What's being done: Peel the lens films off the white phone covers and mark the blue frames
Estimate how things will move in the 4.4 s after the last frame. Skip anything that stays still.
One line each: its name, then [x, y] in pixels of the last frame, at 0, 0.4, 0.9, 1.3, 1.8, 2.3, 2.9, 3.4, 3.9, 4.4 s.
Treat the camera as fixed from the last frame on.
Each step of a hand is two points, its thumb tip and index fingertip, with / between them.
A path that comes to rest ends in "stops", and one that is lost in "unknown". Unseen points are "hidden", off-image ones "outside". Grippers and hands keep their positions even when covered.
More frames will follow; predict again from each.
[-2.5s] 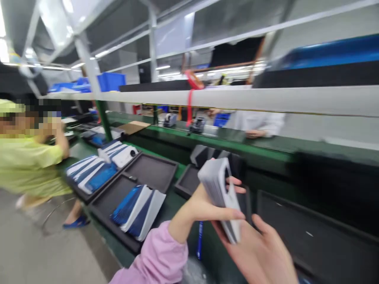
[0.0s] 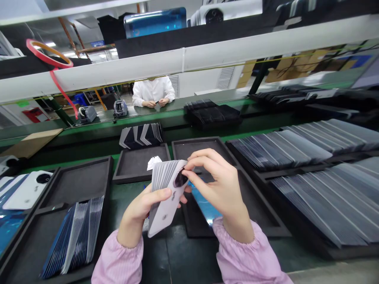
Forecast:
stack of white phone covers: [167, 195] [166, 195] [166, 195] [167, 193] [166, 193] [163, 190] [161, 190] [161, 191] [161, 191] [165, 189]
clear lens film: [181, 178] [181, 180] [181, 181] [180, 173] [176, 173] [210, 173] hidden hidden [208, 167] [189, 170]
left hand: [174, 190]/[184, 184] [174, 191]/[185, 184] [173, 192]/[185, 187] [164, 184]/[184, 185] [157, 183]/[184, 183] [149, 175]/[180, 176] [145, 181]/[179, 180] [144, 179]/[178, 179] [145, 177]/[179, 178] [159, 171]/[182, 174]
right hand: [185, 167]/[187, 172] [185, 169]/[188, 173] [185, 170]/[190, 174] [187, 166]/[188, 174] [186, 172]/[181, 176] [210, 162]/[213, 171] [227, 148]/[235, 148] [223, 148]/[232, 148] [215, 150]/[224, 149] [186, 158]/[186, 153]

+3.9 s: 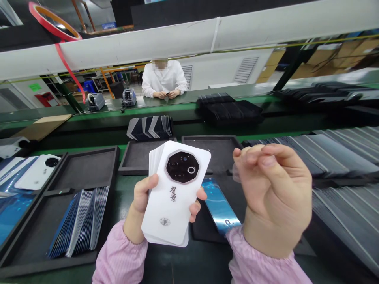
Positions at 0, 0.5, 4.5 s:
stack of white phone covers: [175, 193] [177, 190] [134, 186]
stack of blue phone frames: [220, 206] [220, 206] [210, 198]
clear lens film: [238, 171] [209, 171] hidden
left hand: [157, 175]/[196, 180] [172, 169]/[198, 174] [119, 181]/[137, 167]
right hand: [251, 152]/[263, 151] [205, 157]/[206, 151] [199, 205]/[208, 185]

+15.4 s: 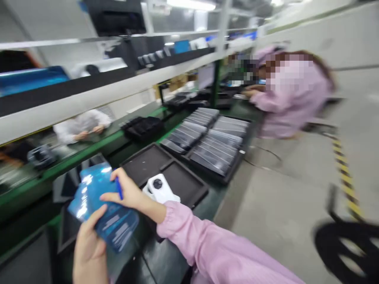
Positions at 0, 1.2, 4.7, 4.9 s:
stack of blue phone frames: [104, 207] [82, 208] [124, 226] [92, 241]
blue pen: [119, 188] [146, 202] [134, 208] [136, 195]
left hand: [114, 203]/[108, 195] [84, 216]/[99, 193] unknown
right hand: [95, 202]/[112, 180] [101, 226]/[115, 229] [117, 209]/[119, 198] [118, 201]/[120, 195]

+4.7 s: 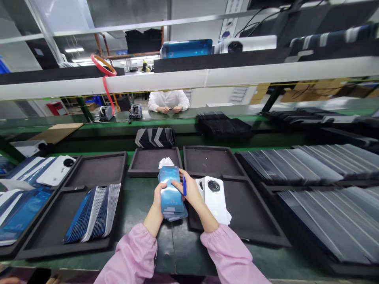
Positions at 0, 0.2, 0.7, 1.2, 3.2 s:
stack of blue phone frames: [172, 192] [150, 182] [150, 182] [153, 184] [162, 188]
blue pen: [184, 186] [189, 179] [168, 179] [171, 180] [194, 143]
right hand: [173, 177]/[176, 170] [175, 172]/[177, 168] [160, 175]/[163, 171] [161, 174]/[165, 174] [186, 140]/[189, 140]

